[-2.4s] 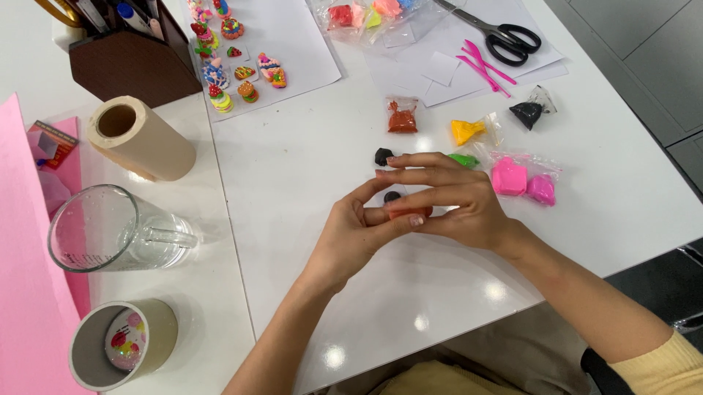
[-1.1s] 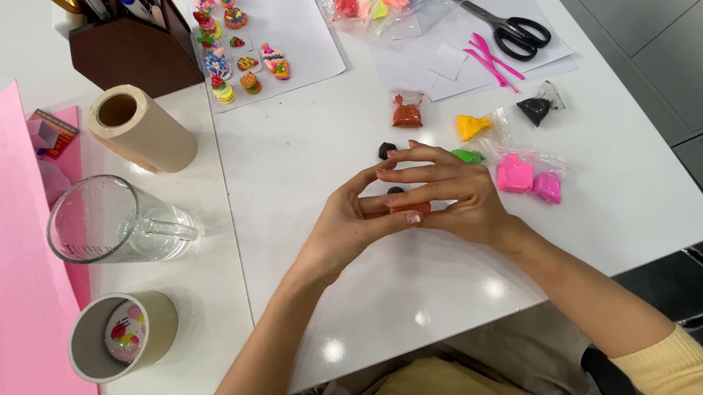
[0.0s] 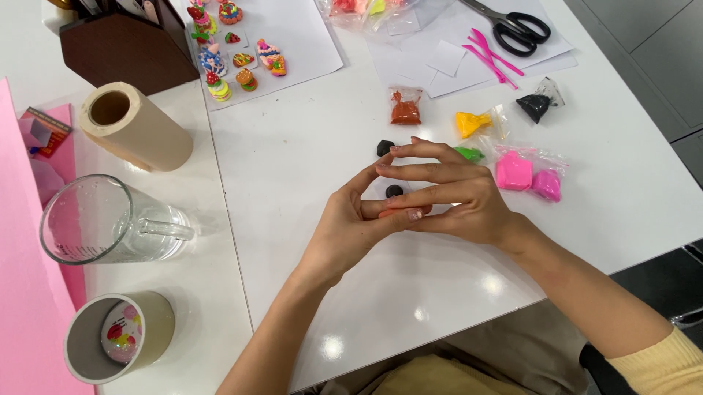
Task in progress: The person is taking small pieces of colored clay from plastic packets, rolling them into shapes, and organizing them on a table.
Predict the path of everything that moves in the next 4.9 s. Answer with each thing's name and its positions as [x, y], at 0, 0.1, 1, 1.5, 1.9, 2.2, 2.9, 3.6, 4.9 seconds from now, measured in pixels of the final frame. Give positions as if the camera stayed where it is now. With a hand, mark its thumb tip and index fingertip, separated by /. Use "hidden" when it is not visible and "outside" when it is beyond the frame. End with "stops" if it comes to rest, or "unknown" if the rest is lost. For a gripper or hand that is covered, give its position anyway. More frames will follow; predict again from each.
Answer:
reddish-brown clay roll: [402, 212] [405, 211] [418, 210] [413, 216] stops
left hand: [427, 213]/[398, 160] [428, 219]/[394, 160] [420, 211]/[393, 161] [437, 223]/[404, 171] [433, 221]/[407, 177] [434, 231]/[401, 165] [433, 223]/[397, 178] [414, 216]/[394, 172] [352, 157]/[385, 176]

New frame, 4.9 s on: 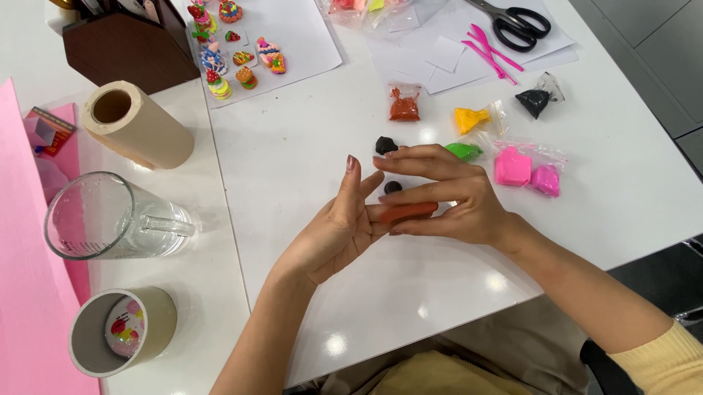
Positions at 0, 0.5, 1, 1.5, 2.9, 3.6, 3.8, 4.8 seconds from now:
reddish-brown clay roll: [409, 212] [416, 211] [396, 198] [408, 185] [407, 204] [400, 207] [402, 209] [394, 208]
left hand: [348, 153]/[382, 172] [353, 152]/[391, 174] [409, 203]/[398, 165] [405, 188]/[397, 146] [416, 207]/[397, 152] [417, 212]/[392, 152] [413, 212]/[393, 154] [409, 224]/[416, 173]
right hand: [390, 227]/[385, 200] [390, 222]/[386, 206] [391, 215]/[390, 190] [400, 196]/[395, 172] [394, 205]/[391, 200] [398, 208]/[398, 201] [397, 208]/[398, 202] [416, 224]/[403, 190]

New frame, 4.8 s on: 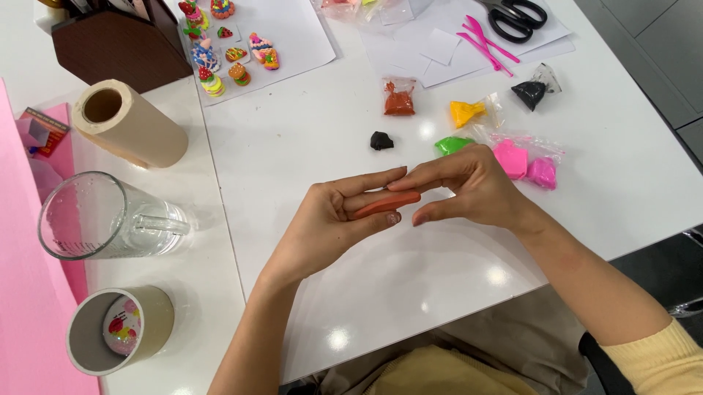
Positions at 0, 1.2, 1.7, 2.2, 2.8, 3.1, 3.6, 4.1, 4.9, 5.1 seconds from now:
reddish-brown clay roll: [387, 204] [387, 193] [389, 196] [397, 194] [400, 203] [395, 195] [402, 187] stops
left hand: [402, 219]/[409, 168] [389, 205]/[394, 155] [394, 202]/[406, 168] [390, 186]/[405, 171] [383, 175]/[405, 181] [392, 206]/[391, 168] [395, 201]/[394, 173] [390, 202]/[393, 177] [387, 202]/[392, 176] [391, 203]/[391, 168]
right hand: [411, 219]/[397, 186] [409, 199]/[397, 172] [409, 205]/[399, 182] [402, 204]/[391, 182] [391, 219]/[381, 190] [398, 206]/[388, 186] [398, 191]/[395, 182] [404, 190]/[402, 178] [407, 193]/[405, 176] [408, 189]/[407, 172]

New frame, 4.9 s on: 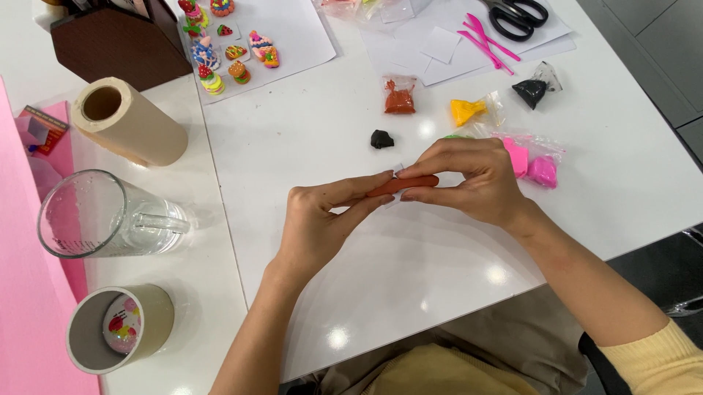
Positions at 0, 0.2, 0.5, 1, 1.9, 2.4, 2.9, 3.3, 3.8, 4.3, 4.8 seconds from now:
reddish-brown clay roll: [402, 185] [401, 183] [394, 184] [392, 184] [394, 184] [400, 236] [404, 223] stops
left hand: [385, 200]/[390, 174] [389, 201]/[389, 166] [394, 198]/[393, 172] [388, 198]/[389, 174] [386, 201]/[386, 175] [386, 247]/[386, 230] [391, 230]/[389, 222] [381, 236]/[376, 224] [378, 234]/[374, 228] [394, 230]/[390, 224] [382, 239]/[376, 223]
right hand: [405, 191]/[403, 174] [406, 187]/[405, 170] [404, 190]/[402, 173] [412, 183]/[412, 168] [415, 186]/[414, 172] [420, 235]/[417, 228] [427, 221]/[424, 215] [428, 220]/[418, 199] [422, 220]/[416, 206] [410, 226]/[402, 212] [406, 229]/[398, 210]

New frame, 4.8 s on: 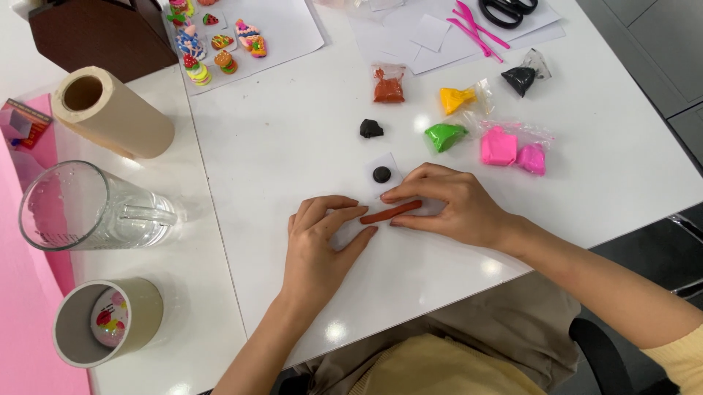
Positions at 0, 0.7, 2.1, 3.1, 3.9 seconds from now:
left hand: [370, 229]/[364, 214] [367, 225]/[363, 215] [428, 274]/[384, 214] [432, 274]/[392, 211] [431, 279]/[388, 212]
right hand: [394, 219]/[385, 200] [387, 221]/[377, 200] [406, 286]/[420, 249] [403, 291]/[424, 255] [404, 286]/[426, 253]

